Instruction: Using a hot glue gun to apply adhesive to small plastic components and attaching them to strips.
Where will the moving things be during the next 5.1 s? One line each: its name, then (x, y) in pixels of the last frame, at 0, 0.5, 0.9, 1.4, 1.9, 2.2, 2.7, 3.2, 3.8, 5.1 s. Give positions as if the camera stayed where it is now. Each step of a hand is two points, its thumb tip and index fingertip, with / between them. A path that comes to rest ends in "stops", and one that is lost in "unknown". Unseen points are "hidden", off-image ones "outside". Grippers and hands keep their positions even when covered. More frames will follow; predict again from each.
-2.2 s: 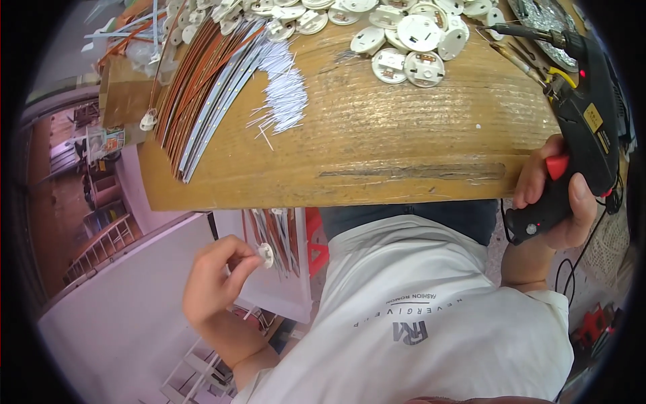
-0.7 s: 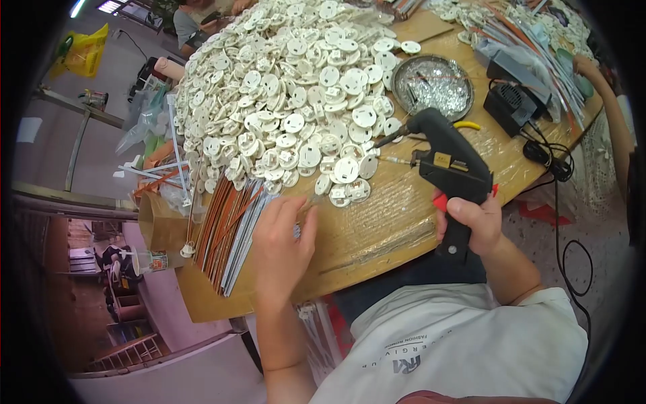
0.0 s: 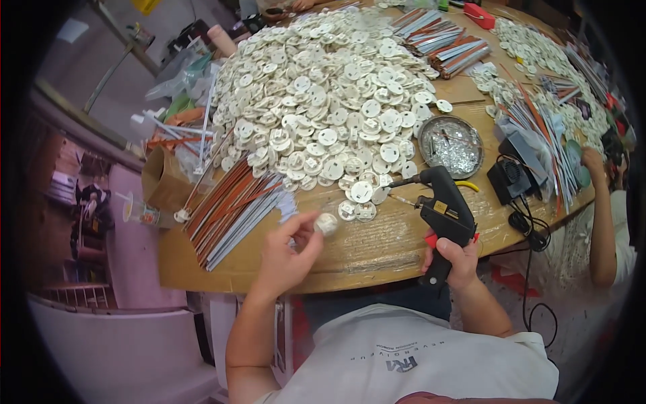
black soldering gun with red trigger: (447, 212) (453, 210) (455, 211) (458, 209) (450, 220) (442, 216) (443, 217) (445, 220) (436, 235) (417, 274)
round white plastic disc: (326, 224) (334, 244) (336, 250) (347, 252) stops
short white wire: hidden hidden hidden hidden hidden hidden hidden hidden (326, 251) (344, 255)
left hand: (318, 234)/(318, 214) (326, 255)/(324, 237) (343, 258)/(332, 239) (355, 264)/(346, 249) (349, 262)/(346, 248) (282, 256)/(276, 254) (278, 250)/(273, 252) (276, 254)/(270, 256) (317, 258)/(318, 253) (338, 262)/(334, 257)
right hand: (438, 242)/(425, 233) (446, 241)/(432, 231) (446, 245)/(435, 229) (451, 240)/(442, 225) (439, 253)/(433, 230) (429, 250)/(424, 229) (431, 250)/(424, 231) (432, 254)/(427, 231) (421, 278)/(422, 236) (420, 295)/(408, 283)

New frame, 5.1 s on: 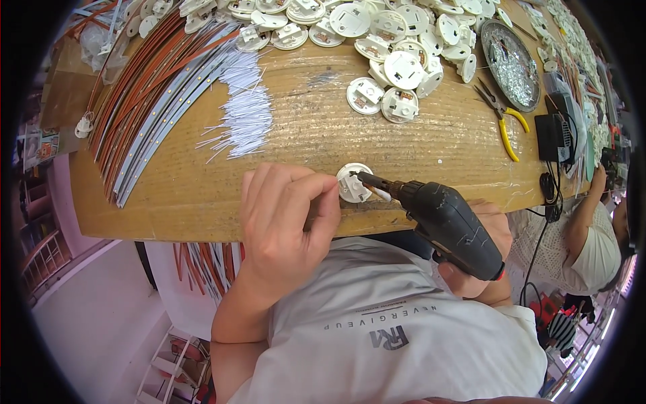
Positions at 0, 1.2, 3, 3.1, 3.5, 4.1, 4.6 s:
black soldering gun with red trigger: (449, 224) (465, 215) (433, 172) (431, 169) (439, 158) (422, 158) (431, 147)
left hand: (329, 187)/(330, 181) (328, 188)/(328, 181) (344, 181)/(347, 170) (345, 181)/(346, 170) (317, 181)/(325, 164) (337, 179)/(338, 168) (331, 179)/(329, 172)
right hand: (446, 254)/(439, 237) (447, 259)/(446, 227) (400, 250)/(398, 220) (396, 250)/(395, 221) (399, 240)/(401, 205) (391, 238)/(390, 200) (400, 221)/(396, 188)

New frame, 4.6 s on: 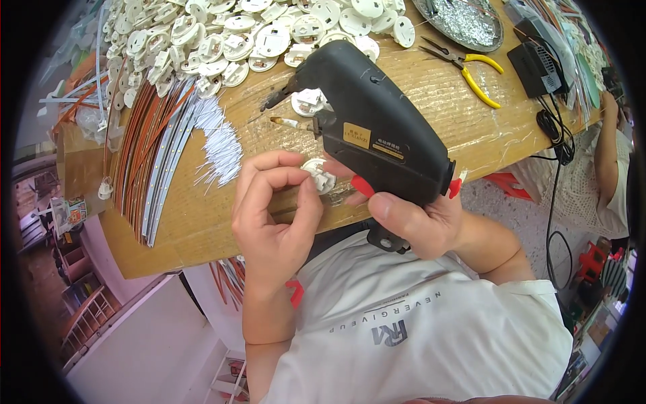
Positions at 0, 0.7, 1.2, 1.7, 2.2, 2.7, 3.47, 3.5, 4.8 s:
black soldering gun with red trigger: (376, 126) (367, 132) (380, 132) (388, 132) (429, 178) (424, 182) (420, 186) (420, 186) (435, 169)
right hand: (365, 206)/(354, 175) (361, 209)/(349, 175) (369, 210)/(354, 176) (379, 216)/(361, 182) (433, 244)/(429, 224) (430, 240)/(431, 234) (429, 241)/(436, 232) (430, 241)/(436, 233) (437, 233)/(434, 212)

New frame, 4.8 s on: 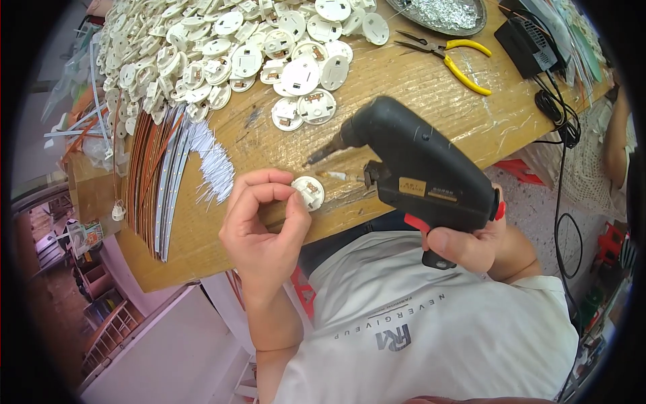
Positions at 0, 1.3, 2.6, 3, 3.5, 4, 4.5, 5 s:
black soldering gun with red trigger: (424, 169) (416, 182) (409, 185) (409, 184) (410, 184) (410, 185) (417, 179) (424, 169)
right hand: (429, 236)/(425, 214) (426, 241)/(422, 227) (422, 243)/(428, 235) (422, 243)/(427, 234) (423, 243)/(425, 235) (423, 244)/(425, 235) (428, 241)/(422, 227) (433, 238)/(418, 213)

